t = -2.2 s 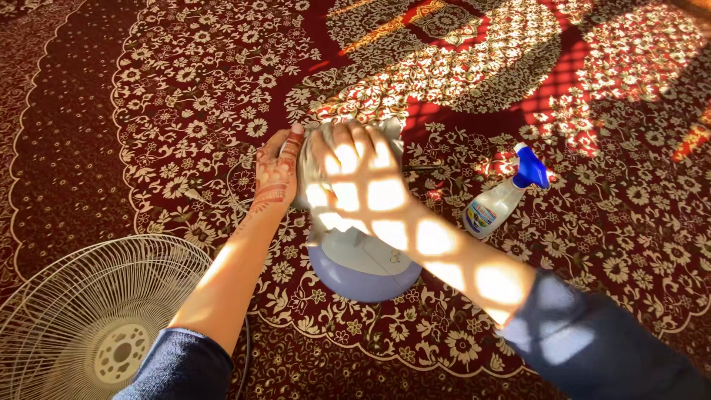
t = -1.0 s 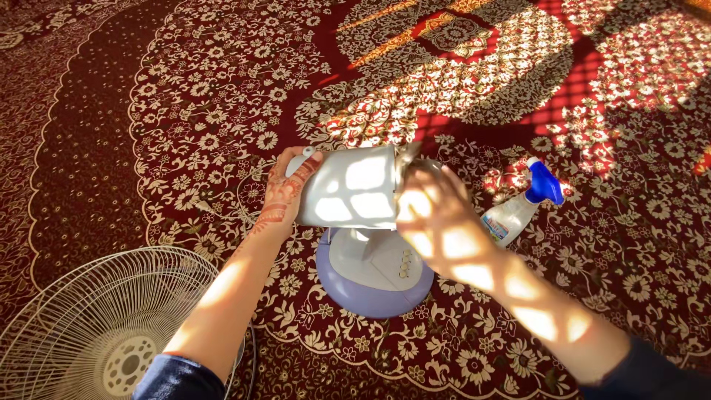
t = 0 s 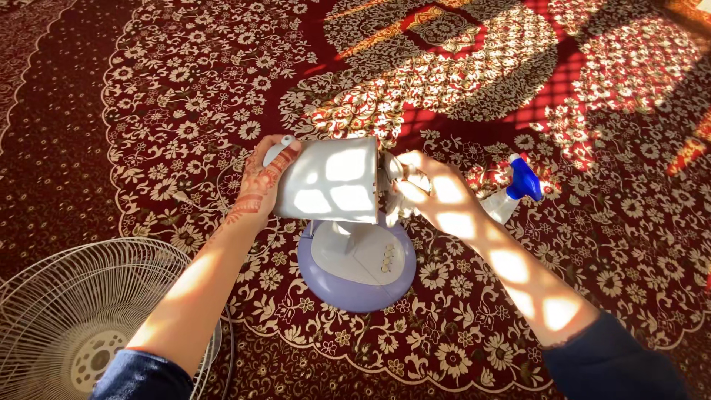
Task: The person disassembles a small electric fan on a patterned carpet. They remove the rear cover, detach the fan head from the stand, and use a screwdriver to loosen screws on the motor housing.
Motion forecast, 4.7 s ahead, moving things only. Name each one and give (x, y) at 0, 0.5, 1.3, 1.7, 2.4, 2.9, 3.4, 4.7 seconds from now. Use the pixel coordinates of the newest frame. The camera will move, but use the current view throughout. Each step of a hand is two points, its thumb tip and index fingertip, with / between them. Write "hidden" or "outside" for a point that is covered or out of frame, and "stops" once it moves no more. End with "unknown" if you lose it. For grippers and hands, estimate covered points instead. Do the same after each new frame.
white fan body with purple base: (342, 216) (339, 214) (335, 210) (337, 211) (339, 214) (353, 230) (364, 232) (341, 216)
off-white cleaning cloth: (400, 187) (442, 139) (388, 176) (394, 174) (420, 178) (378, 175) (374, 148) (493, 169)
left hand: (298, 144)/(293, 149) (294, 142)/(290, 147) (290, 139)/(287, 143) (292, 140)/(288, 147) (295, 143)/(288, 146) (331, 172)/(342, 149) (324, 142)/(339, 144) (217, 209)/(201, 197)
right hand: (398, 190)/(390, 176) (442, 121)/(442, 140) (401, 181)/(393, 170) (398, 189)/(400, 180) (429, 147)/(429, 161) (338, 218)/(347, 182) (350, 157)/(354, 142) (487, 160)/(483, 172)

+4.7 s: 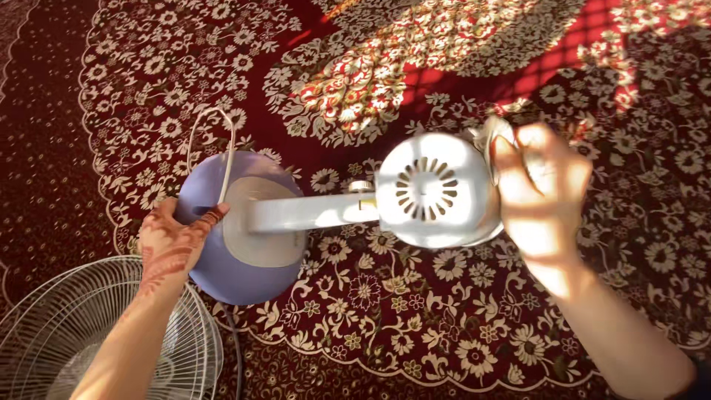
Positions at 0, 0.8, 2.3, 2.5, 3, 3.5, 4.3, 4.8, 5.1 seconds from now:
white fan body with purple base: (339, 210) (353, 223) (360, 208) (363, 205) (365, 208) (376, 208) stops
off-white cleaning cloth: (505, 156) (496, 216) (421, 190) (413, 181) (382, 179) (309, 187) (289, 256) (285, 232) (275, 203)
left hand: (199, 218)/(182, 206) (273, 196)/(248, 190) (289, 173)/(255, 153) (291, 173)/(260, 156) (286, 166)/(266, 160) (280, 160)/(264, 158) (283, 168)/(267, 164) (276, 159)/(275, 161) (280, 167)/(286, 176)
right hand: (497, 145)/(492, 159) (505, 210)/(499, 208) (420, 214)/(413, 188) (414, 203)/(403, 172) (382, 213)/(381, 183) (327, 218)/(311, 187) (289, 269)/(289, 217) (301, 253)/(288, 199) (279, 224)/(286, 187)

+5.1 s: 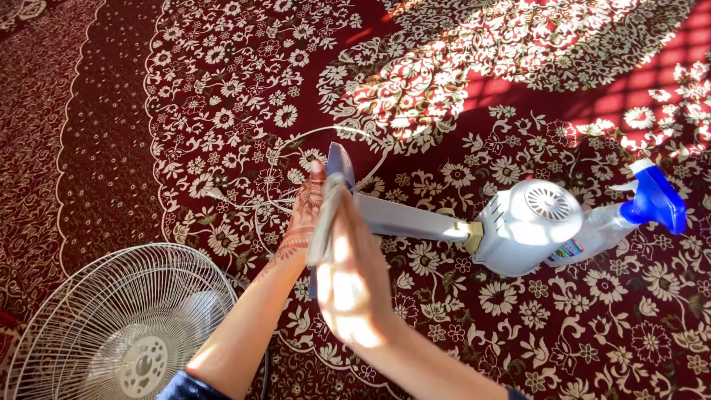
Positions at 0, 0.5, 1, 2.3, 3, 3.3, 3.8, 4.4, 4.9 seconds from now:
white fan body with purple base: (431, 226) (436, 219) (433, 222) (431, 233) (440, 236) (433, 235) (443, 238) (447, 231) (430, 235)
off-white cleaning cloth: (327, 220) (332, 173) (334, 224) (319, 182) (345, 211) (353, 215) (359, 225) (331, 202) (349, 215)
left hand: (329, 176)/(334, 183) (334, 182)/(338, 197) (323, 193)/(338, 203) (322, 215)/(324, 206) (325, 216)/(330, 202) (316, 223)/(334, 205) (326, 222)/(329, 204) (334, 220)/(337, 203) (343, 225)/(335, 207)
right hand: (330, 244)/(339, 203) (329, 179)/(321, 158) (339, 234)/(329, 199) (340, 214)/(316, 165) (360, 201)/(317, 152) (347, 253)/(323, 213) (360, 216)/(317, 152) (369, 235)/(322, 170) (325, 242)/(307, 206)

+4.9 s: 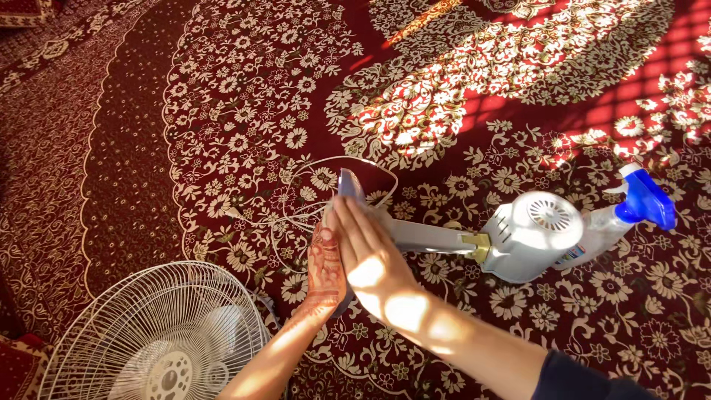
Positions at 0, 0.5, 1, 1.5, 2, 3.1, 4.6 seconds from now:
white fan body with purple base: (442, 239) (441, 238) (438, 241) (438, 235) (429, 244) (425, 242) (420, 282)
off-white cleaning cloth: (367, 220) (409, 265) (431, 228) (410, 194) (387, 209) (448, 236) (548, 304)
left hand: (360, 231)/(351, 214) (364, 228)/(353, 218) (351, 217)/(330, 171) (353, 216)/(329, 170) (351, 241)/(340, 204) (354, 215)/(333, 169) (346, 289)/(326, 280)
right hand: (345, 245)/(329, 212) (425, 216)/(413, 214) (423, 271)/(416, 235) (404, 234)/(393, 210) (419, 218)/(404, 202) (456, 255)/(430, 219) (536, 303)/(533, 289)

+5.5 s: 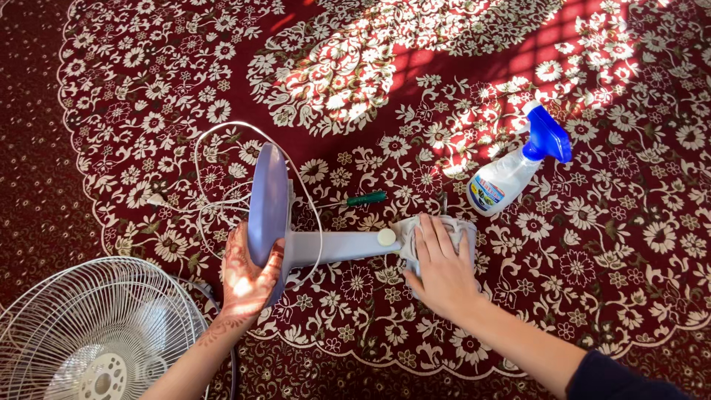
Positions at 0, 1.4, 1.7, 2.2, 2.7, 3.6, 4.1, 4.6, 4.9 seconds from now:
white fan body with purple base: (358, 244) (377, 245) (370, 244) (363, 240) (360, 238) (359, 243) (365, 238) (363, 248) (358, 246)
off-white cleaning cloth: (435, 242) (423, 225) (421, 218) (417, 221) (429, 214) (418, 212) (422, 206) (450, 222) (440, 221)
left hand: (280, 250)/(250, 221) (362, 256)/(365, 224) (395, 251)/(394, 215) (390, 253)/(381, 247) (389, 255)/(374, 229) (399, 249)/(385, 230) (403, 247)/(380, 223) (402, 254)/(386, 228) (397, 253)/(383, 225)
right hand: (408, 272)/(421, 229) (429, 218)/(441, 217) (420, 206)/(425, 201) (419, 209)/(426, 199) (419, 218)/(440, 196) (426, 203)/(428, 202) (417, 192)/(424, 190) (457, 269)/(448, 240) (428, 243)/(429, 213)

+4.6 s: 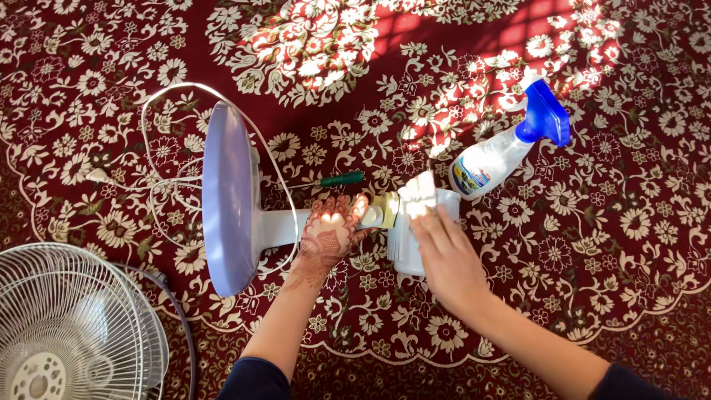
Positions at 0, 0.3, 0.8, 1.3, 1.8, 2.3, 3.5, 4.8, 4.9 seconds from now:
off-white cleaning cloth: (420, 198) (410, 196) (425, 207) (438, 194) (438, 194) (428, 199) (425, 198) (450, 196) (454, 196)
right hand: (424, 245)/(417, 216) (397, 218)/(400, 187) (424, 245)/(411, 219) (426, 224)/(437, 196) (418, 216)/(443, 187) (411, 215)/(430, 189) (412, 216)/(432, 181) (415, 220)/(435, 180) (418, 221)/(444, 180)

